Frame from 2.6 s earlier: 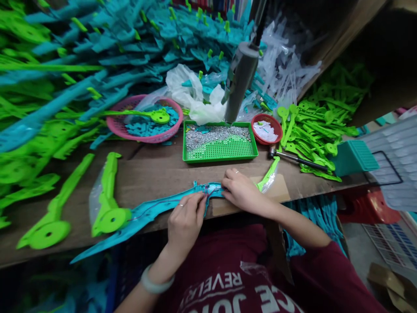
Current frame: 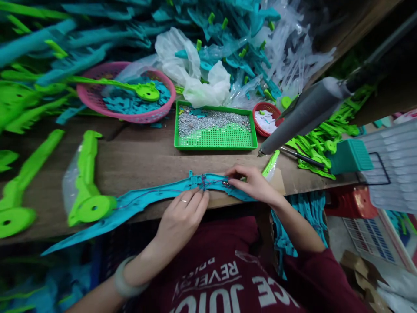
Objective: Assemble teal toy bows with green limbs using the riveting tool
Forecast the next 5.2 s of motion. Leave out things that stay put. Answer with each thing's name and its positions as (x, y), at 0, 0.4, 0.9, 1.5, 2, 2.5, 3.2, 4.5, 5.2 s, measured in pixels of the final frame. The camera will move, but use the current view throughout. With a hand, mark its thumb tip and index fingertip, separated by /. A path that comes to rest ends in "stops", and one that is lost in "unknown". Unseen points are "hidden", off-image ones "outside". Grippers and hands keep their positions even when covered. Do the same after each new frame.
left hand: (201, 204)/(210, 196) (203, 200)/(209, 189) (207, 196)/(208, 188) (208, 193)/(208, 188) (204, 194)/(210, 186) (203, 193)/(208, 182) (204, 195)/(213, 186) (205, 194)/(211, 183) (201, 195)/(209, 183)
right hand: (229, 182)/(224, 181) (238, 187)/(234, 187) (235, 189)/(230, 190) (221, 181)/(220, 183) (215, 178)/(216, 181) (215, 180)/(215, 183) (215, 178)/(216, 184) (215, 180)/(214, 185) (219, 183)/(211, 183)

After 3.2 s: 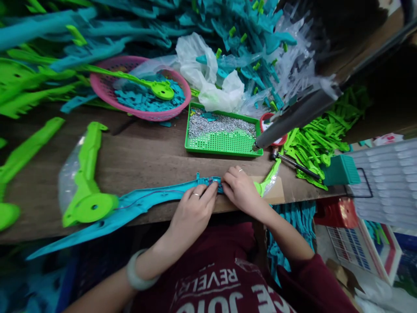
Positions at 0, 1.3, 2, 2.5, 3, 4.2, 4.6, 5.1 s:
right hand: (222, 182)/(222, 187) (222, 184)/(220, 189) (227, 187)/(219, 186) (225, 187)/(217, 186) (223, 186)/(217, 189) (233, 199)/(227, 193) (238, 195)/(239, 195) (240, 187)/(241, 190)

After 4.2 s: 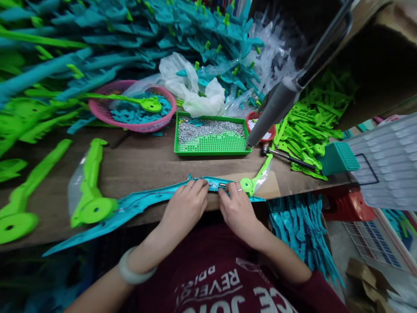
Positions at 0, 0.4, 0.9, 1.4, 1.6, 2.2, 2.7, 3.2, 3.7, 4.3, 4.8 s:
left hand: (204, 194)/(211, 187) (206, 195)/(212, 187) (205, 192)/(208, 191) (206, 190)/(209, 188) (205, 189)/(207, 189) (202, 187)/(201, 189) (202, 188)/(206, 188) (223, 198)/(226, 195) stops
right hand: (225, 197)/(219, 192) (229, 191)/(231, 192) (231, 184)/(233, 188) (227, 193)/(228, 194) (228, 195)/(229, 195) (230, 193)/(235, 195) (230, 191)/(233, 193) (233, 192)/(233, 193) (233, 187)/(236, 190) (237, 191)/(236, 196) (238, 199)/(239, 197)

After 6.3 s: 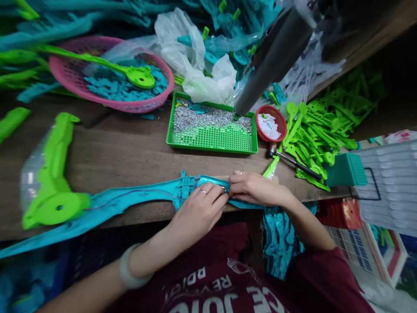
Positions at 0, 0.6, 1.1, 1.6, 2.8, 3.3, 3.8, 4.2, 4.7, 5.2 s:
left hand: (223, 202)/(227, 199) (226, 204)/(226, 203) (204, 192)/(209, 190) (224, 194)/(224, 193) (214, 200)/(214, 195) (225, 204)/(227, 195) (225, 203)/(227, 197) (226, 202)/(229, 197) (227, 201)/(230, 197) (190, 206)/(195, 196)
right hand: (231, 196)/(234, 201) (228, 197)/(227, 200) (236, 189)/(236, 192) (235, 193)/(235, 195) (231, 188)/(230, 192) (229, 187)/(228, 192) (228, 185)/(226, 190) (230, 185)/(231, 185) (233, 190)/(225, 187) (213, 198)/(206, 190)

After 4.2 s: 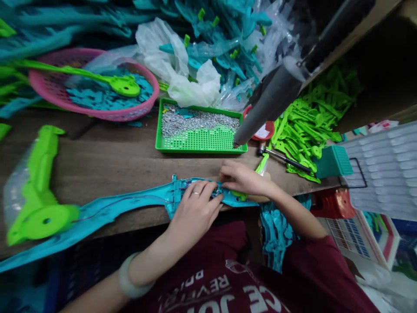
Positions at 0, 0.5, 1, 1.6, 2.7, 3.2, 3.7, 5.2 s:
left hand: (219, 201)/(221, 197) (220, 200)/(223, 196) (182, 208)/(187, 197) (185, 213)/(191, 200) (198, 209)/(195, 198) (195, 198)/(195, 188) (190, 199)/(195, 187) (188, 214)/(194, 202)
right hand: (222, 185)/(223, 185) (225, 189)/(218, 187) (205, 199)/(198, 191) (195, 199)/(188, 193) (201, 183)/(202, 187) (204, 188)/(200, 192) (203, 189)/(198, 191) (219, 206)/(215, 199)

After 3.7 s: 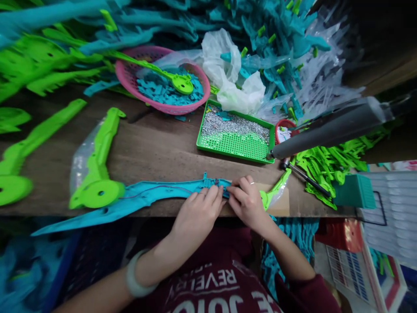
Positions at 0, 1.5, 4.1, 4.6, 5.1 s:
teal bow cover half: hidden hidden hidden (105, 216) (201, 143)
left hand: (219, 199)/(222, 188) (214, 212)/(220, 202) (203, 217)/(203, 201) (156, 280)/(135, 265) (234, 163)/(231, 189)
right hand: (231, 191)/(224, 192) (242, 211)/(238, 203) (297, 197)/(253, 169) unknown

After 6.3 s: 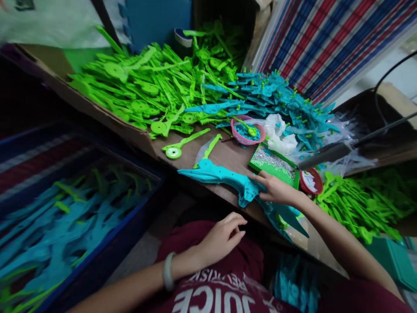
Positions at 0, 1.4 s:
teal bow cover half: (246, 188) (255, 196)
left hand: (243, 232)/(249, 227) (246, 208)/(255, 200)
right hand: (260, 193)/(246, 178) (265, 210)/(264, 197)

